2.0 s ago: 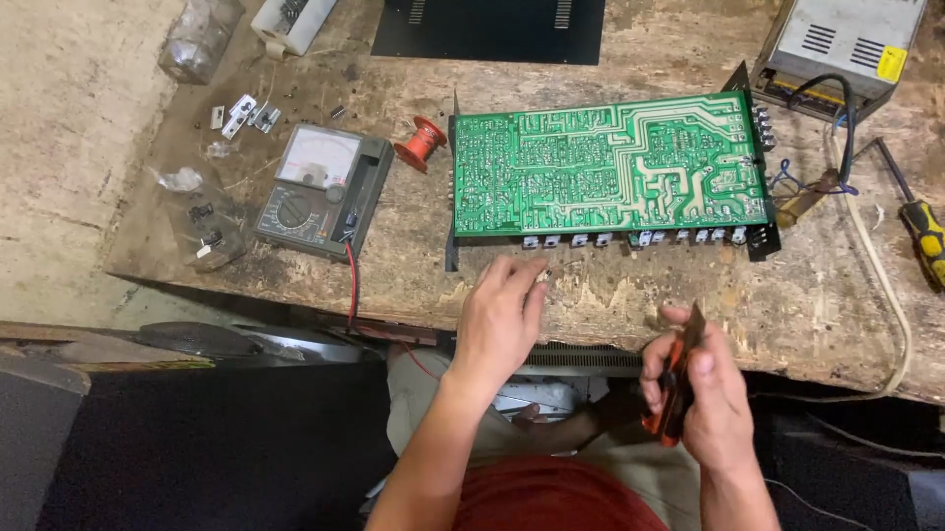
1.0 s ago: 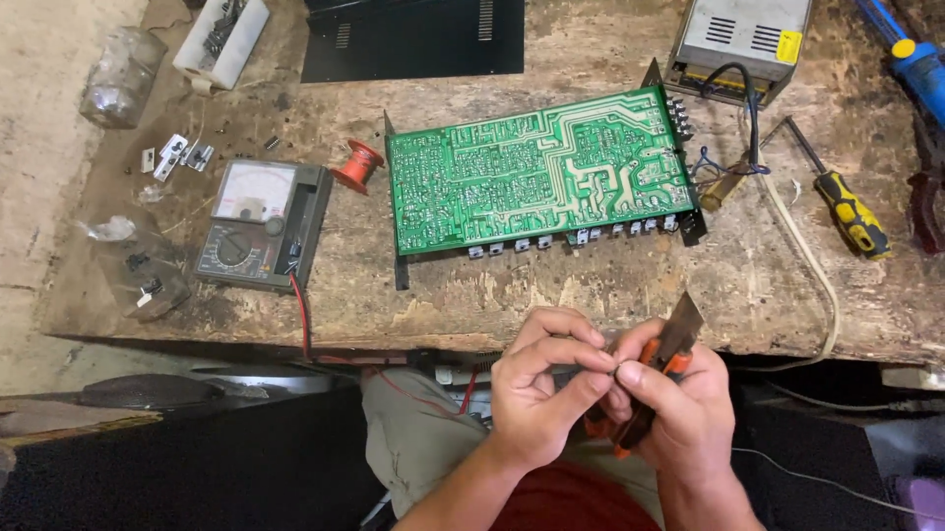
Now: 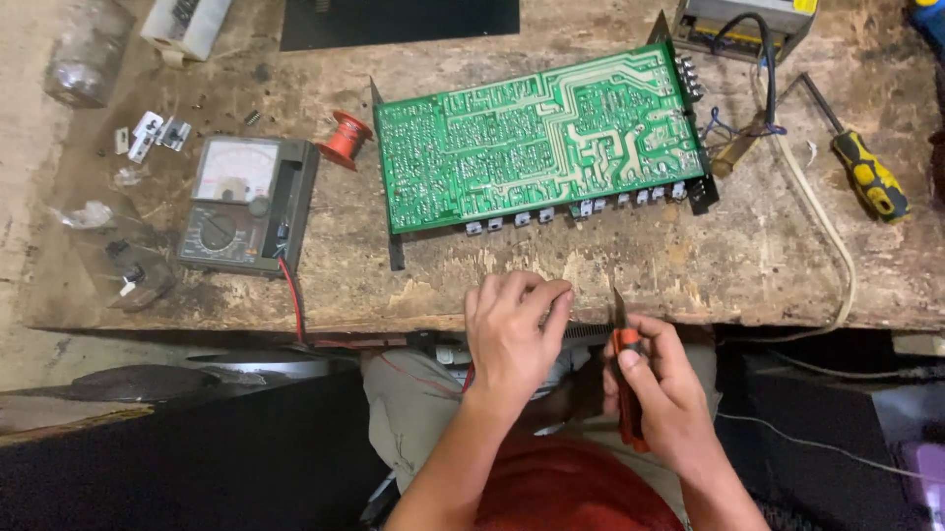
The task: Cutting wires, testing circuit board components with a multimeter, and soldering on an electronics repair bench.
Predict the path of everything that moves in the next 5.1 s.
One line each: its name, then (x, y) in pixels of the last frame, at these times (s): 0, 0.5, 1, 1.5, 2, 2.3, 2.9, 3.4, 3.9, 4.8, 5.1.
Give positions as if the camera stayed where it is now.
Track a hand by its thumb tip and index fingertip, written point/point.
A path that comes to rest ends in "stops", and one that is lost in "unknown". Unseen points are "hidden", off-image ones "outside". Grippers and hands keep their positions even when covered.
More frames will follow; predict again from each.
orange and black utility knife: (628, 369) (606, 375) (601, 357) (619, 350) (605, 351) (610, 360) (599, 348) (613, 345) (612, 360) (606, 379) (604, 368)
tiny black transistor: (596, 316) (583, 304) (572, 294) (573, 290) (571, 292) (569, 292) (571, 289) (572, 290) hidden hidden hidden
right hand: (627, 352)/(622, 325) (602, 357)/(598, 315) (598, 350)/(587, 313) (618, 344)/(604, 310) (608, 348)/(594, 315) (618, 347)/(604, 315) (603, 351)/(589, 317) (622, 345)/(608, 309) (618, 349)/(606, 315) (607, 353)/(595, 318) (602, 346)/(592, 315)

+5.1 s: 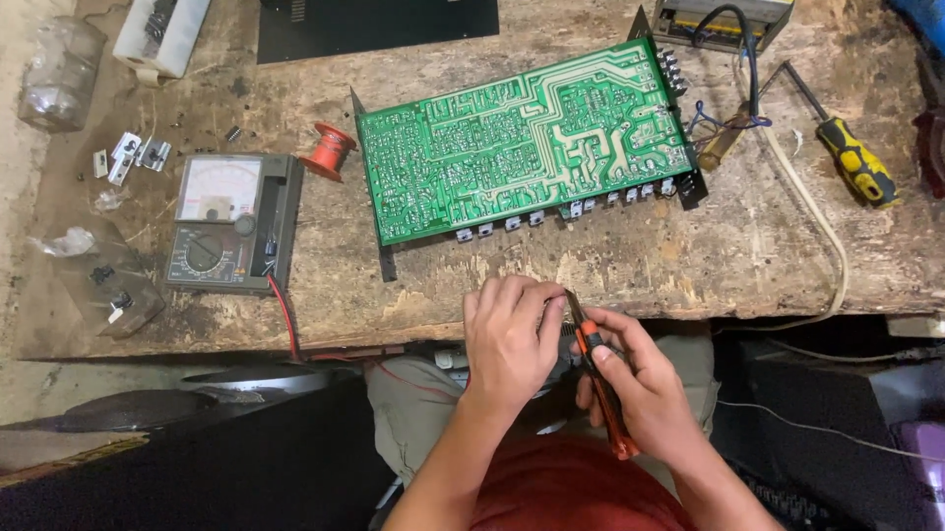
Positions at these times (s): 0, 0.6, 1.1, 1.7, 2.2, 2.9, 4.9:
orange and black utility knife: (601, 375) (601, 352) (600, 356) (632, 365) (873, 164) (748, 182) hidden
left hand: (560, 297)/(557, 291) (560, 285)/(556, 288) (557, 286)/(558, 290) (559, 295)/(560, 292) (560, 298)/(559, 296) (440, 328)/(440, 313) unknown
right hand: (599, 349)/(587, 317) (606, 344)/(588, 312) (602, 352)/(588, 315) (636, 338)/(626, 302) (895, 142)/(939, 99) (468, 293)/(480, 302) (478, 488)/(451, 480)

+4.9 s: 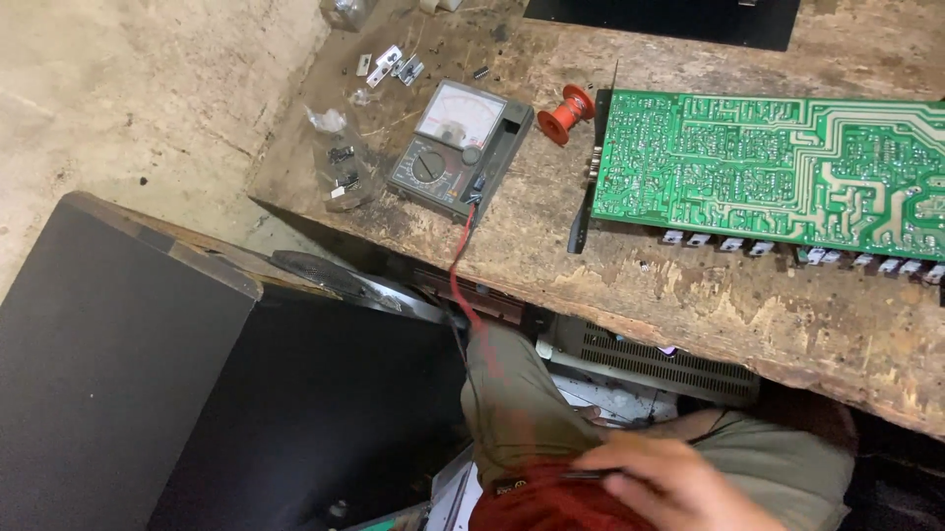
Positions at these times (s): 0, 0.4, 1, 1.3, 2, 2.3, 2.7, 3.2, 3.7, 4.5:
red multimeter probe: hidden hidden (288, 472) (550, 318) (592, 292) (592, 294) (592, 296) (593, 296) (596, 294) hidden
black multimeter probe: (588, 473) (748, 452) (756, 317) (687, 293) (689, 286) stops
right hand: (621, 483)/(589, 462) (714, 443)/(690, 446) (741, 319)/(718, 297) (663, 287)/(660, 267) (667, 278)/(665, 271) (666, 278)/(662, 272) (665, 277)/(663, 270) stops

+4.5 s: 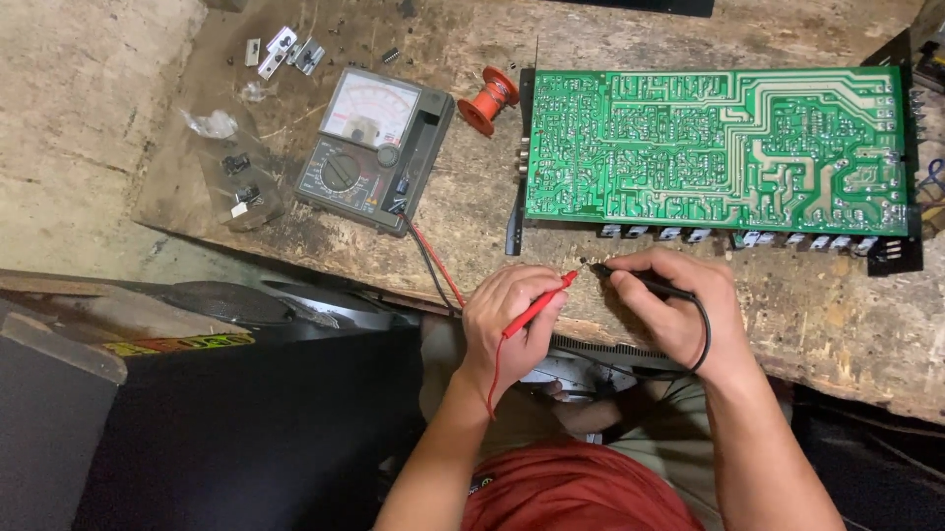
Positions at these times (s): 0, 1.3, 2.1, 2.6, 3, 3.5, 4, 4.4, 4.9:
green and black amplifier circuit board: (713, 149) (713, 149) (713, 149) (713, 149) (713, 149) (713, 149) (713, 149) (720, 175) (714, 48)
red multimeter probe: hidden (537, 299) (541, 298) (540, 295) (539, 298) (460, 404) hidden hidden hidden
right hand: (616, 271)/(612, 264) (615, 276)/(608, 270) (617, 279)/(610, 274) (617, 277)/(609, 273) (610, 295)/(595, 290) (588, 269)/(586, 269) (867, 284)/(865, 282) outside outside

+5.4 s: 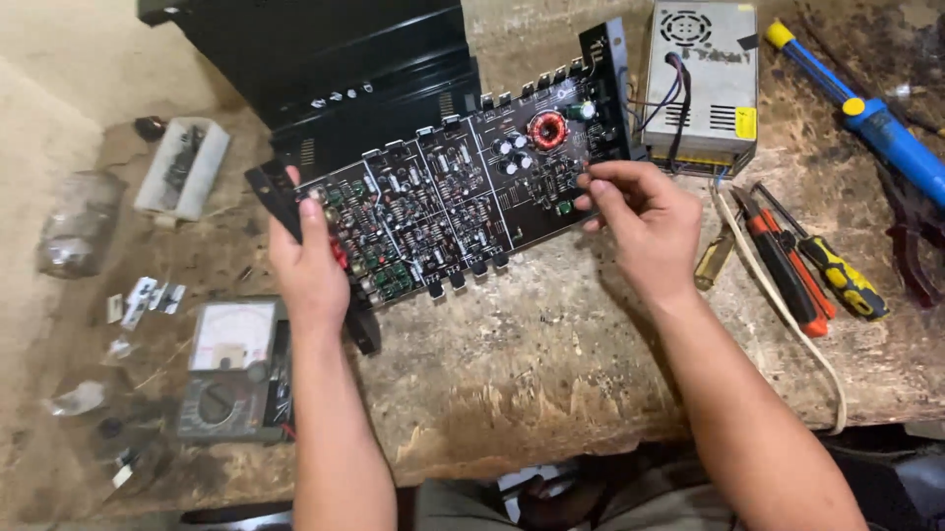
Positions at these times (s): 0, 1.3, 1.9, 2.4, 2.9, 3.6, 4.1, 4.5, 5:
tiny black transistor: (582, 171) (588, 179) (560, 162) stops
left hand: (305, 204)/(290, 171) (302, 219)/(286, 181) (298, 224)/(275, 183) (296, 227)/(265, 181) (294, 226)/(262, 178) (298, 227)/(262, 180) (299, 227)/(258, 177) (303, 229)/(268, 182) (305, 229)/(269, 183)
right hand: (599, 184)/(597, 170) (596, 179)/(593, 174) (568, 169)/(571, 149) (575, 166)/(581, 157) (576, 169)/(583, 163) (574, 169)/(578, 165) (570, 171)/(566, 161) (574, 172)/(563, 163) (575, 165)/(570, 159)

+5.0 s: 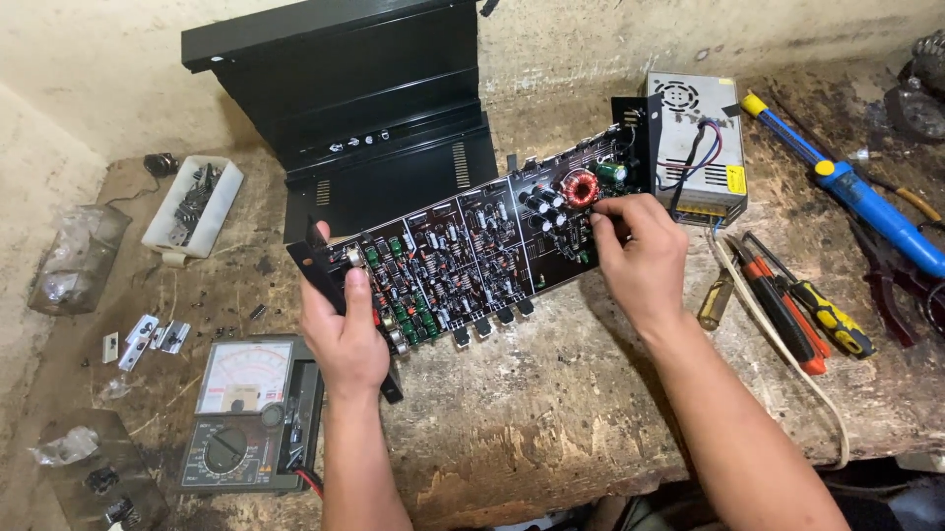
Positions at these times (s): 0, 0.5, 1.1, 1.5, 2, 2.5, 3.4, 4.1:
green and black amplifier circuit board: (480, 239) (480, 240) (480, 239) (483, 239) (481, 239) (478, 240) (482, 238) (504, 247)
left hand: (351, 271)/(317, 226) (353, 270)/(319, 225) (347, 265)/(319, 219) (348, 266)/(318, 220) (349, 265)/(318, 224) (346, 269)/(316, 226) (346, 263)/(322, 221) (330, 292)/(314, 233)
right hand: (597, 215)/(595, 210) (597, 215)/(596, 211) (623, 211)/(657, 162) (598, 221)/(655, 161) (592, 212)/(651, 156) (594, 215)/(651, 157) (611, 212)/(655, 160) (662, 207)/(671, 176)

